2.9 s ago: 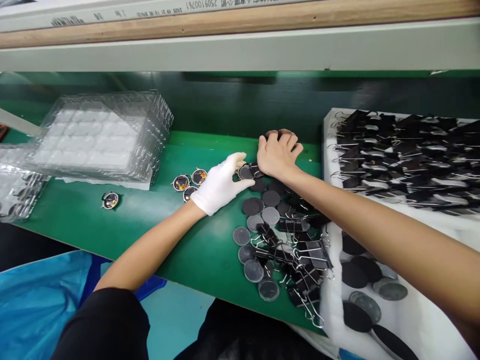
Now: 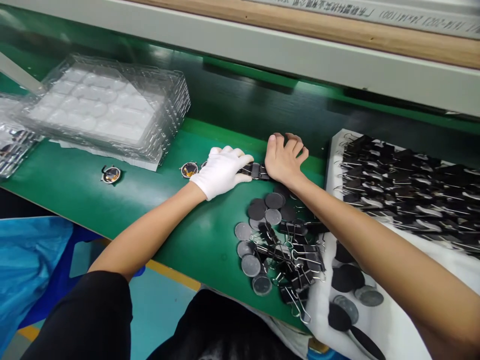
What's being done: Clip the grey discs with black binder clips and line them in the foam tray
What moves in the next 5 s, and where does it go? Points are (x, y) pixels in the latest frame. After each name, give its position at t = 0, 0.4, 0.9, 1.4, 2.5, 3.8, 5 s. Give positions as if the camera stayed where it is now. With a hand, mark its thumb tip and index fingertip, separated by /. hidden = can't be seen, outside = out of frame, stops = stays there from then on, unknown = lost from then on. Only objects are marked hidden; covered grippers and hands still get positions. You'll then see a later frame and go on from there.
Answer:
grey disc on round watch part: (254, 170) (255, 169) (258, 178) outside outside hidden hidden
black binder clip: (247, 169) (247, 168) (247, 176) outside outside hidden hidden
black binder clip: (263, 172) (262, 171) (272, 179) outside outside hidden hidden
grey disc: hidden hidden hidden hidden hidden (290, 174) (252, 174)
left hand: (249, 178)/(249, 163) (250, 177)/(251, 161) (248, 153)/(233, 184) (252, 171)/(252, 176) (253, 171)/(252, 164) (259, 183)/(254, 160) (258, 187)/(253, 156)
right hand: (273, 139)/(272, 136) (269, 136)/(269, 136) (267, 189)/(267, 180) outside outside/(478, 262) (292, 178)/(282, 177) (316, 202)/(312, 206)

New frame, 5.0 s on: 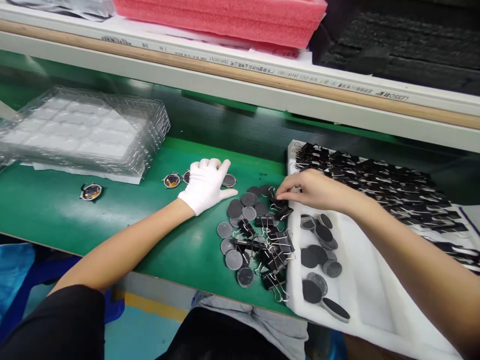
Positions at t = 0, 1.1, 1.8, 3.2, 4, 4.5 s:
black binder clip: (275, 197) (242, 180) (241, 181) (214, 180) (217, 182) (225, 184)
left hand: (235, 191)/(228, 165) (235, 188)/(221, 182) (242, 186)/(227, 180) (224, 189)/(215, 173) (224, 187)/(213, 179) (232, 189)/(218, 182)
right hand: (279, 195)/(278, 200) (230, 150)/(229, 154) (238, 148)/(235, 150) (246, 168)/(245, 172) (232, 142)/(230, 143) (240, 141)/(237, 142)

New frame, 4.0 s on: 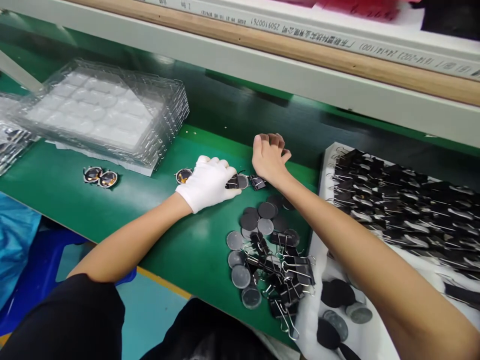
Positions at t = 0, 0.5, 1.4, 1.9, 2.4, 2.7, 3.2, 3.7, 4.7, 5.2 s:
round watch part: (242, 183) (251, 185) (253, 198) outside outside outside hidden hidden hidden hidden
grey disc: (242, 181) (251, 183) (254, 195) outside outside outside hidden hidden hidden hidden
black binder clip: (233, 182) (242, 186) (244, 193) outside (472, 303) outside hidden hidden hidden hidden
black binder clip: (258, 183) (260, 182) (266, 200) outside outside outside hidden hidden hidden hidden
round watch part: (203, 174) (203, 174) (203, 174) (203, 174) (203, 174) (203, 174) (203, 174) (234, 188) (241, 186) (236, 184)
grey disc: hidden hidden hidden hidden hidden hidden (336, 248) (326, 232) (242, 186) (236, 184)
left hand: (240, 189)/(229, 177) (249, 193)/(234, 182) (247, 166)/(242, 191) (251, 166)/(253, 174) (253, 169)/(254, 178) (249, 167)/(251, 174) (198, 189)/(201, 158) (231, 198)/(234, 182) (241, 193)/(246, 170) (236, 197)/(243, 167)
right hand: (257, 138)/(254, 138) (267, 137)/(262, 137) (260, 201)/(259, 194) outside outside outside (335, 253)/(320, 241) (328, 238)/(315, 225) (249, 194)/(241, 164) (262, 250)/(254, 247)

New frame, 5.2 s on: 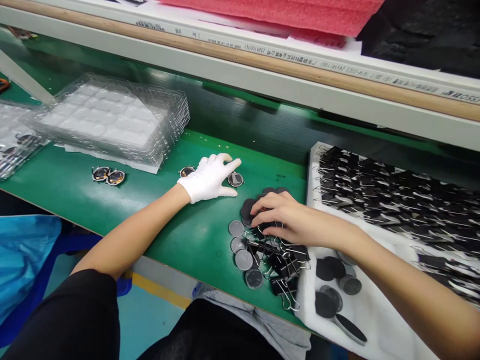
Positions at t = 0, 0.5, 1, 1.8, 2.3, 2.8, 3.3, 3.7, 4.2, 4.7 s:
black binder clip: (260, 227) (257, 170) (249, 177) (252, 178) (245, 172) (234, 172) (225, 172) (226, 174) (228, 175) (232, 176)
black binder clip: hidden hidden hidden hidden hidden (285, 202) (245, 171) (245, 175) stops
left hand: (236, 191)/(241, 164) (237, 184)/(234, 171) (238, 183)/(231, 174) (248, 186)/(238, 176) (243, 189)/(239, 165) (234, 188)/(240, 166) (232, 181)/(226, 167) (232, 181)/(228, 167) (233, 183)/(227, 170) (238, 184)/(232, 169)
right hand: (262, 231)/(255, 230) (260, 166)/(263, 172) (245, 139)/(247, 146) (253, 146)/(251, 146) (267, 177)/(260, 176) (288, 199)/(279, 204) (256, 169)/(250, 172) (253, 142)/(246, 141) stops

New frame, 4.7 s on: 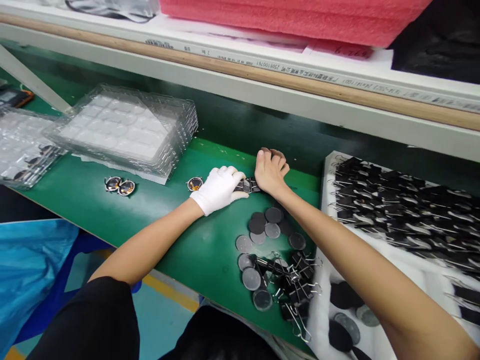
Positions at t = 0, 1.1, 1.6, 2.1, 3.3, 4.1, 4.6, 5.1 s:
round watch part: (247, 186) (309, 226) outside outside hidden hidden hidden hidden
grey disc: (247, 184) (311, 224) outside outside hidden hidden hidden hidden
black binder clip: (240, 185) (289, 218) (471, 321) (474, 322) hidden hidden hidden hidden
black binder clip: (254, 186) (317, 220) outside outside hidden hidden hidden hidden
round watch part: (195, 184) (195, 184) (195, 184) (195, 184) (210, 181) (237, 186) (238, 187) (233, 188)
grey disc: hidden hidden hidden hidden (367, 257) (236, 185) (238, 186) (233, 186)
black binder clip: hidden hidden hidden hidden hidden hidden (274, 262) (258, 189)
left hand: (247, 195)/(240, 179) (247, 179)/(249, 190) (252, 180)/(247, 194) (244, 178)/(243, 188) (216, 189)/(207, 179) (241, 194)/(235, 179) (243, 194)/(234, 180) (235, 196)/(234, 183)
right hand: (259, 152)/(259, 150) (324, 232)/(317, 217) outside outside (355, 260)/(351, 249) (263, 197)/(240, 190) (264, 265)/(261, 263) (257, 183)/(254, 184)

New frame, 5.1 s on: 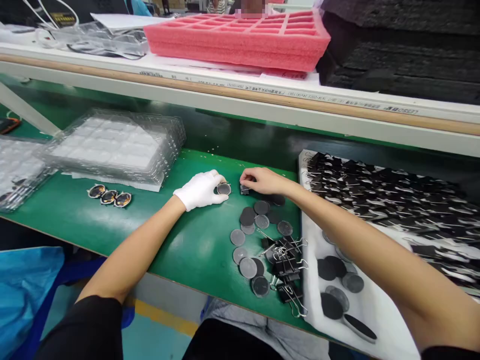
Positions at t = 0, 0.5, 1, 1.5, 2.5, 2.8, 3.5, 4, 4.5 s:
round watch part: (223, 190) (228, 195) (233, 194) (232, 193) (229, 189) (231, 189) stops
grey disc: (223, 188) (228, 193) (233, 193) (232, 192) (229, 188) (231, 188) (233, 187) stops
black binder clip: (245, 188) (242, 192) (243, 191) (240, 188) (220, 188) (223, 188) (224, 188) stops
left hand: (226, 196)/(224, 186) (230, 199)/(227, 189) (237, 200)/(230, 191) (236, 197)/(227, 189) (229, 197)/(219, 183) (231, 197)/(224, 183) (233, 196)/(230, 184) (237, 195)/(234, 183) (218, 164)/(227, 175)
right hand: (244, 182)/(242, 184) (232, 156)/(230, 161) (240, 160)/(240, 159) (244, 151)/(242, 153) (242, 183)/(245, 182) (237, 173)/(247, 173) (241, 161)/(240, 159) (241, 160)/(240, 160) (249, 194)/(241, 192)

